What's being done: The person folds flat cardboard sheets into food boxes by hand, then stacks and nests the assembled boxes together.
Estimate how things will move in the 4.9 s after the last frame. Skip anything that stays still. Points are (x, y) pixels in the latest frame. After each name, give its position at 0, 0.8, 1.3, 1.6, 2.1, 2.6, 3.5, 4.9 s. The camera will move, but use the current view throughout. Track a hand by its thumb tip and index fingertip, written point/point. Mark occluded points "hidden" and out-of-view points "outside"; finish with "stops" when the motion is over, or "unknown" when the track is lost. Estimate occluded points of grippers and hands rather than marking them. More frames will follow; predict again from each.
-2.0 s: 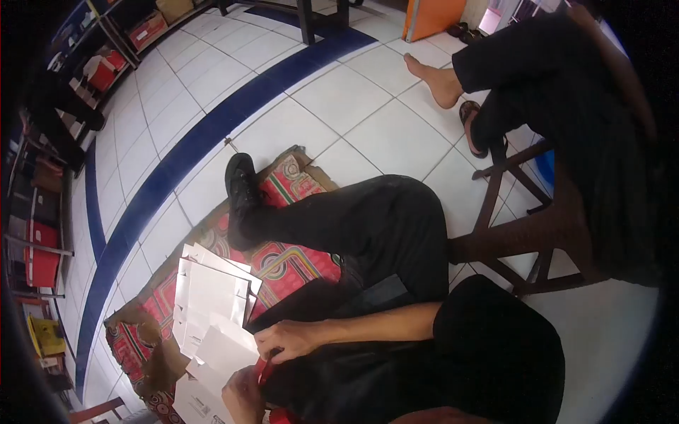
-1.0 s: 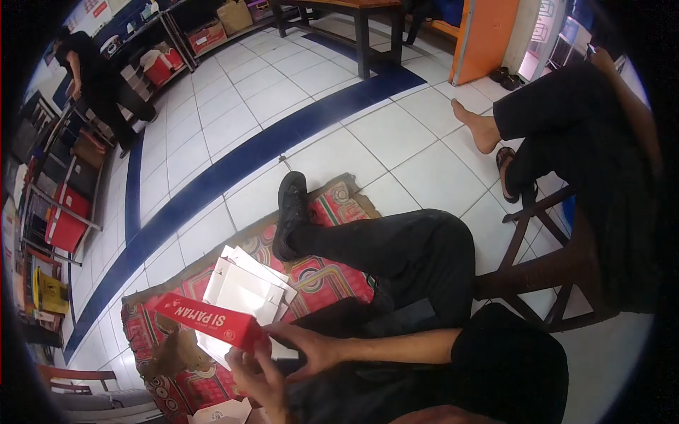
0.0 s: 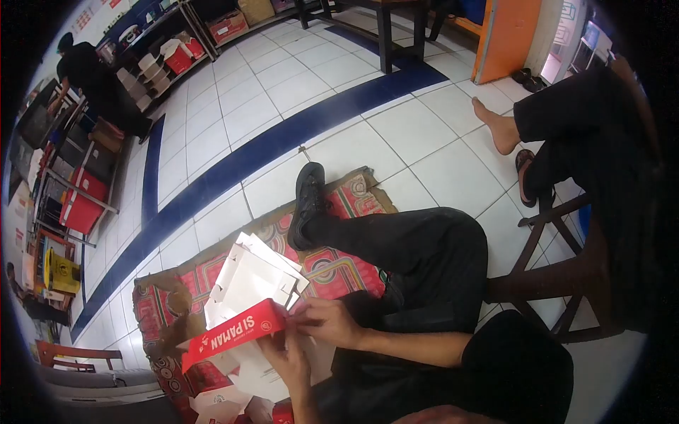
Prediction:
red and cream cardboard food box: (249, 341) (268, 313) (269, 306) (269, 306) (288, 301) (287, 296) (297, 310) (291, 328)
left hand: (288, 324)/(268, 309) (282, 360)/(282, 348) (286, 335)/(286, 325) (312, 337)/(301, 316) (313, 351)/(301, 316) (319, 352)/(309, 325) (314, 324)/(311, 315) (302, 345)/(303, 344)
right hand: (298, 328)/(292, 315) (305, 303)/(302, 288) (312, 301)/(309, 271) (312, 303)/(308, 267) (328, 260)/(322, 261) (333, 254)/(322, 259) (333, 331)/(323, 324) (328, 340)/(319, 337)

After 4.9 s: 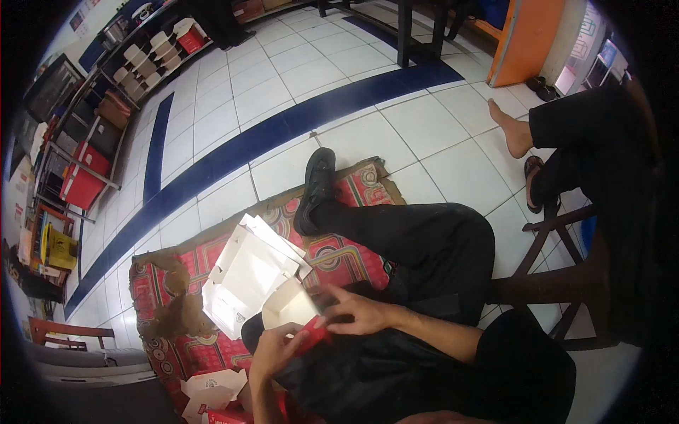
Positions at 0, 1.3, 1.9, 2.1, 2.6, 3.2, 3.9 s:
red and cream cardboard food box: (294, 315) (298, 313) (283, 310) (290, 303) (275, 313) (265, 325) (300, 307)
left hand: (304, 332)/(305, 332) (304, 326)/(309, 324) (307, 327)/(310, 324) (287, 300)/(281, 290) (265, 307)/(254, 295) (289, 310)/(268, 299) (331, 309)/(312, 297)
right hand: (332, 329)/(323, 325) (321, 319)/(317, 306) (322, 330)/(316, 323) (313, 334)/(314, 294) (320, 301)/(316, 285) (321, 306)/(312, 300) (356, 274)/(346, 273)

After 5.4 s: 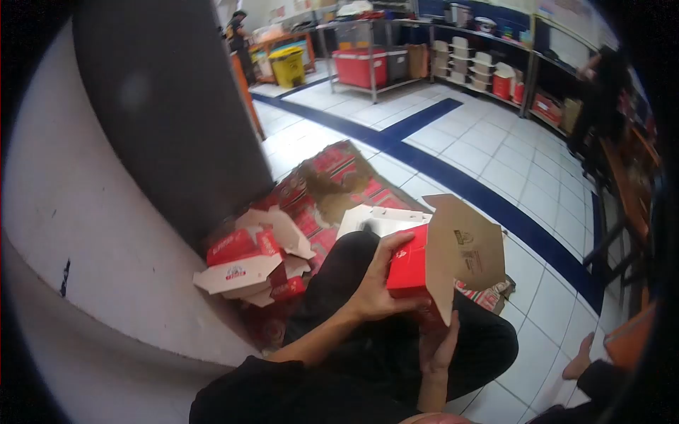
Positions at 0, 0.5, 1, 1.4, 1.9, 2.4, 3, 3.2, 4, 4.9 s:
red and cream cardboard food box: (435, 265) (399, 250) (390, 253) (387, 252) (388, 266) (377, 262) (381, 250) (380, 250) (392, 257) (405, 291)
red and cream cardboard food box: (240, 276) (240, 276) (240, 276) (245, 239) (426, 225) (406, 245) (410, 240) (411, 238) (413, 257) hidden
left hand: (427, 304)/(413, 235) (404, 264)/(377, 242) (395, 265)/(377, 249) (388, 258)/(377, 245) (371, 254)/(377, 251) (372, 256)/(370, 243) (393, 276)/(371, 239) (393, 275)/(371, 238) (391, 286)/(382, 250) (394, 303)/(391, 264)
right hand: (455, 313)/(435, 300) (456, 301)/(442, 300) (281, 272)/(272, 244) (284, 227)/(282, 223) (449, 252)/(451, 249) (447, 262)/(459, 256) (412, 255)/(418, 247) (409, 257)/(417, 249) (410, 259)/(409, 263) (428, 277)/(429, 274)

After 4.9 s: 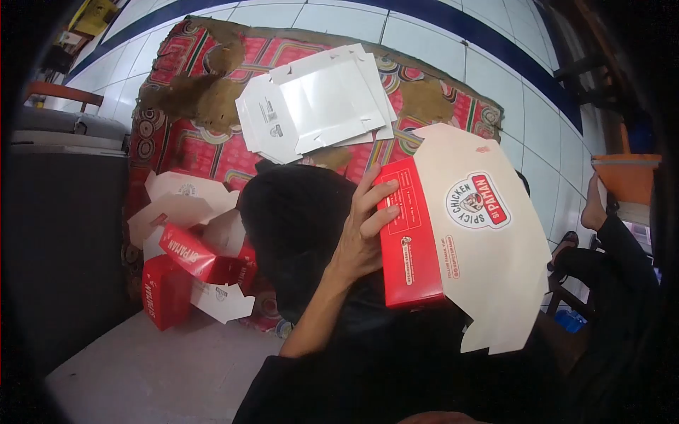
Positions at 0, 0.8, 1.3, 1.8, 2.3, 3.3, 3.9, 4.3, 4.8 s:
red and cream cardboard food box: (435, 233) (435, 238) (394, 233) (392, 181) (361, 173) (364, 184) (370, 208) (364, 211) (367, 221)
red and cream cardboard food box: hidden hidden (431, 214) (404, 169) (340, 159) (385, 155) (384, 191) (382, 203) (387, 215)
red and cream cardboard food box: (202, 251) (202, 251) (202, 251) (202, 251) (195, 237) (502, 154) (421, 169) (410, 193) (412, 210)
left hand: (414, 239)/(399, 209) (407, 243)/(407, 213) (405, 246)/(393, 187) (413, 227)/(353, 146) (383, 197)/(316, 140) (394, 201)/(332, 149) (387, 218)/(348, 158) (382, 226)/(342, 165) (392, 245)/(350, 177)
right hand: (435, 162)/(427, 151) (423, 177)/(415, 170) (425, 177)/(416, 170) (434, 167)/(427, 149) (221, 281)/(214, 279) (537, 178)/(535, 147) (419, 182)/(426, 167) (440, 162)/(443, 145) (435, 159)/(437, 146)

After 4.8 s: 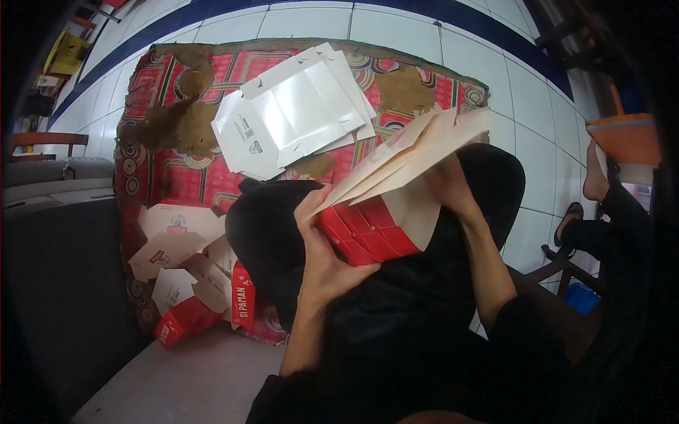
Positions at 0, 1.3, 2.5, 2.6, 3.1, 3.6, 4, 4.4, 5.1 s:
red and cream cardboard food box: (348, 235) (327, 207) (348, 221) (345, 223) (340, 220) (368, 222) (365, 219) (362, 229) (339, 224)
red and cream cardboard food box: (367, 228) (331, 190) (361, 204) (357, 207) (350, 207) (386, 215) (384, 213) (380, 226) (351, 216)
red and cream cardboard food box: (400, 212) (344, 163) (379, 182) (375, 189) (367, 192) (402, 203) (400, 203) (398, 219) (364, 205)
red and cream cardboard food box: (233, 286) (233, 295) (402, 158) (396, 164) (393, 162) (441, 180) (442, 176) (422, 192) (392, 186)
left hand: (380, 255)/(322, 194) (371, 227)/(292, 182) (383, 230)/(318, 184) (379, 231)/(319, 181) (381, 226)/(319, 179) (393, 238)/(352, 184) (395, 235)/(352, 186) (393, 248)/(353, 194) (385, 247)/(324, 190)
right hand: (416, 156)/(417, 141) (244, 312)/(235, 306) (422, 204)/(418, 173) (408, 206)/(405, 174) (394, 212)/(401, 191) (404, 199)/(408, 194) (408, 199)/(397, 191) (402, 212)/(393, 188) (431, 149)/(432, 140)

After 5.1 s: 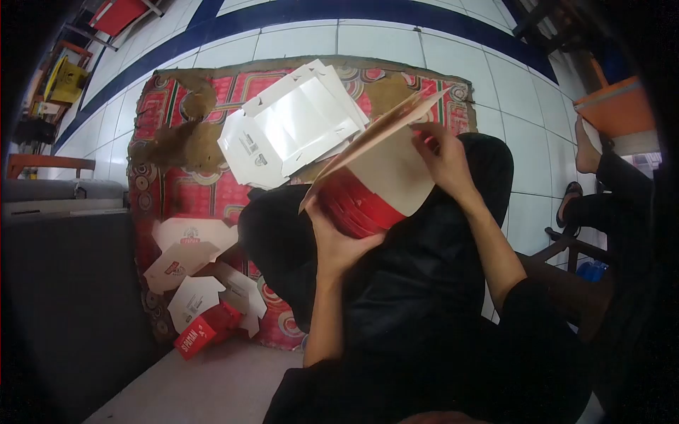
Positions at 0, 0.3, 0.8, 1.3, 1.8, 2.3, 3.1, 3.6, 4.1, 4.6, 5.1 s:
red and cream cardboard food box: (342, 214) (354, 208) (341, 202) (340, 205) (337, 189) (332, 205) (345, 210) (336, 210) (343, 212) (346, 211) (349, 207)
red and cream cardboard food box: (352, 206) (363, 200) (348, 188) (346, 191) (343, 175) (342, 191) (359, 198) (350, 202) (356, 203) (358, 202) (362, 196)
red and cream cardboard food box: (364, 198) (373, 191) (356, 172) (353, 176) (350, 160) (352, 178) (372, 185) (365, 195) (370, 196) (371, 194) (375, 184)
red and cream cardboard food box: (387, 178) (389, 174) (358, 154) (357, 159) (353, 138) (362, 165) (384, 173) (379, 186) (383, 189) (384, 187) (388, 175)
red and cream cardboard food box: (204, 320) (204, 320) (204, 320) (211, 324) (375, 15) (386, 126) (418, 136) (411, 162) (415, 164) (415, 165) (410, 158)
left hand: (386, 231)/(326, 185) (392, 221)/(337, 174) (377, 208)/(311, 178) (373, 214)/(299, 181) (366, 197)/(307, 164) (381, 207)/(310, 176) (386, 212)/(325, 176) (384, 215)/(320, 182) (387, 225)/(327, 184) (387, 221)/(330, 177) (388, 211)/(337, 168)
right hand: (418, 140)/(418, 132) (380, 187)/(376, 173) (344, 180)/(341, 161) (210, 345)/(206, 337) (410, 131)/(408, 66) (400, 173)/(389, 142) (391, 151)/(393, 145) (419, 127)/(414, 115) (440, 122)/(436, 108) (433, 120)/(427, 109) (399, 149)/(396, 136)

